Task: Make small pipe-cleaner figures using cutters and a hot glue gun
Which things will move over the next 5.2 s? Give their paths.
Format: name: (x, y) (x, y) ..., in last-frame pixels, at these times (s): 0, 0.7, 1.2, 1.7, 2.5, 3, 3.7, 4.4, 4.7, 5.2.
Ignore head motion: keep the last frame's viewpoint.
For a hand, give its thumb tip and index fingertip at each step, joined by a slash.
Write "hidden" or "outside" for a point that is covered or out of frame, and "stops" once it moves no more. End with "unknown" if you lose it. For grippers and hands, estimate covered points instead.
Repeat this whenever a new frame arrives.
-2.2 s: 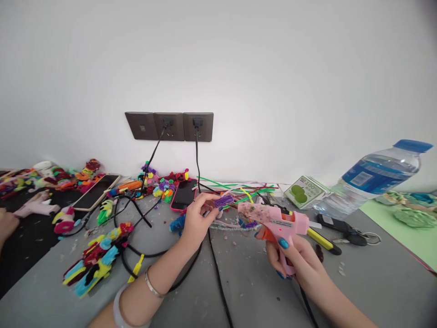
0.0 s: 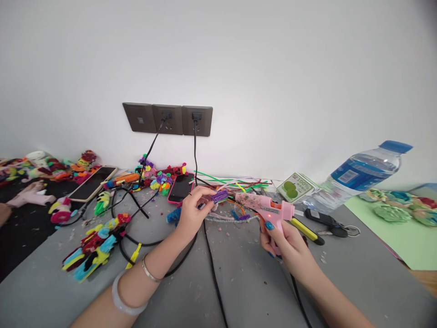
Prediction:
pink hot glue gun with orange trigger: (269, 211) (370, 225) (412, 302) (412, 310) stops
purple folded pipe-cleaner piece: (219, 196) (218, 194) (217, 193) (218, 195) (219, 194) (220, 195) (222, 197) (226, 202) stops
left hand: (211, 202)/(217, 196) (212, 200)/(214, 192) (211, 200)/(213, 192) (212, 201)/(215, 193) (213, 202)/(217, 193) (214, 202)/(217, 194) (215, 204)/(219, 195) (219, 207)/(222, 200) stops
right hand: (265, 220)/(268, 243) (362, 236)/(354, 251) (420, 317)/outside unknown

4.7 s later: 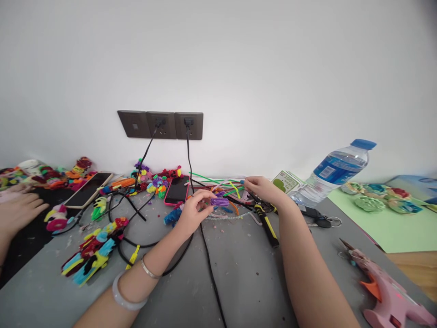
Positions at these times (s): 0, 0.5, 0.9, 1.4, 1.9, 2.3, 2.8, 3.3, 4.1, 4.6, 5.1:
right hand: (240, 185)/(248, 191) (231, 202)/(232, 205) (249, 172)/(254, 181) (266, 163)/(255, 172) (249, 174)/(244, 180) (228, 196)/(228, 199) (256, 171)/(255, 175) (225, 192)/(224, 194) (227, 191)/(227, 193) (226, 195)/(226, 197) (227, 191)/(225, 190)

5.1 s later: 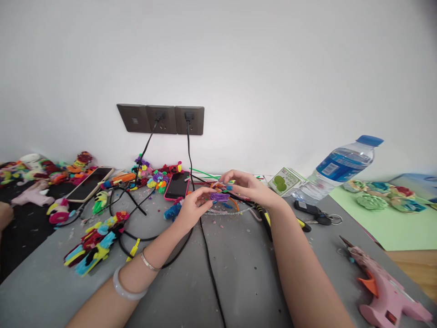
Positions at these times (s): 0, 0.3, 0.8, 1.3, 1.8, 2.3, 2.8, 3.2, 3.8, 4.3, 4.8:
purple folded pipe-cleaner piece: (219, 197) (219, 197) (219, 197) (218, 197) (215, 196) (214, 196) (211, 189) stops
left hand: (214, 201)/(216, 193) (214, 201)/(216, 192) (214, 201)/(216, 192) (213, 200)/(215, 193) (213, 200)/(215, 192) (213, 197)/(213, 192) (208, 193)/(207, 185) (211, 196)/(209, 188) (210, 197)/(211, 190) (211, 197)/(209, 189) (211, 195)/(208, 193)
right hand: (227, 186)/(225, 186) (221, 191)/(224, 190) (219, 191)/(226, 191) (219, 193)/(227, 192) (216, 195)/(219, 195) (214, 196)/(216, 192) (218, 196)/(215, 187) (217, 193)/(217, 188) (218, 194)/(220, 190) (217, 194)/(221, 192) (216, 194)/(214, 189)

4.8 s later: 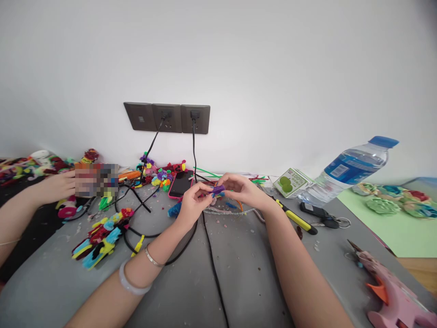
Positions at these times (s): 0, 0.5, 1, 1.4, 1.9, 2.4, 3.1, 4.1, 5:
purple folded pipe-cleaner piece: (218, 190) (217, 189) (217, 192) (218, 192) (217, 193) (216, 194) (215, 196) (215, 196) (204, 189)
left hand: (216, 194)/(212, 192) (215, 194)/(211, 191) (216, 196)/(212, 194) (216, 196)/(212, 196) (218, 200)/(215, 190) (217, 198)/(215, 193) (218, 198)/(214, 194) (212, 193)/(209, 197) (202, 185)/(197, 189)
right hand: (221, 193)/(219, 188) (220, 192)/(220, 188) (221, 193)/(223, 192) (221, 193)/(223, 192) (222, 192)/(225, 190) (222, 195)/(226, 192) (220, 197)/(225, 195) (218, 197)/(221, 194) (202, 192)/(206, 192)

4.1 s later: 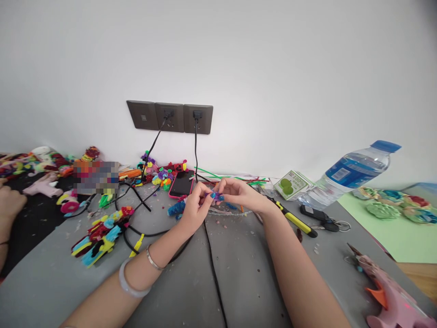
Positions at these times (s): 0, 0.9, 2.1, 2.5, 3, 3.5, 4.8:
purple folded pipe-cleaner piece: (216, 196) (205, 189) (207, 195) (206, 197) (210, 194) stops
left hand: (213, 193)/(210, 197) (203, 185)/(198, 189) (208, 188)/(203, 203) (207, 188)/(202, 205) (216, 195)/(214, 199) (212, 194)/(213, 202) (213, 194)/(213, 204)
right hand: (219, 197)/(222, 195) (203, 192)/(207, 192) (208, 186)/(211, 197) (208, 185)/(213, 199) (213, 180)/(223, 195) (216, 180)/(226, 195) (216, 181)/(223, 198)

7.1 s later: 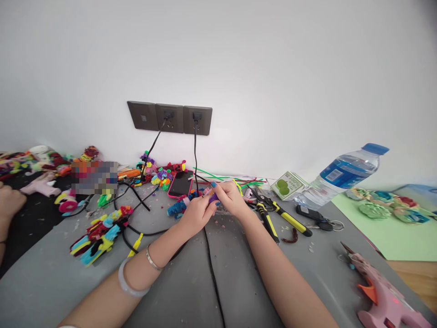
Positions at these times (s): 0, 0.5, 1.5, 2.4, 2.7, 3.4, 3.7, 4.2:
left hand: (217, 200)/(215, 209) (221, 204)/(216, 198) (216, 201)/(220, 199) (219, 204)/(217, 195) (217, 202)/(214, 195) (214, 198)/(210, 202) (213, 193)/(207, 199) (213, 192)/(207, 198)

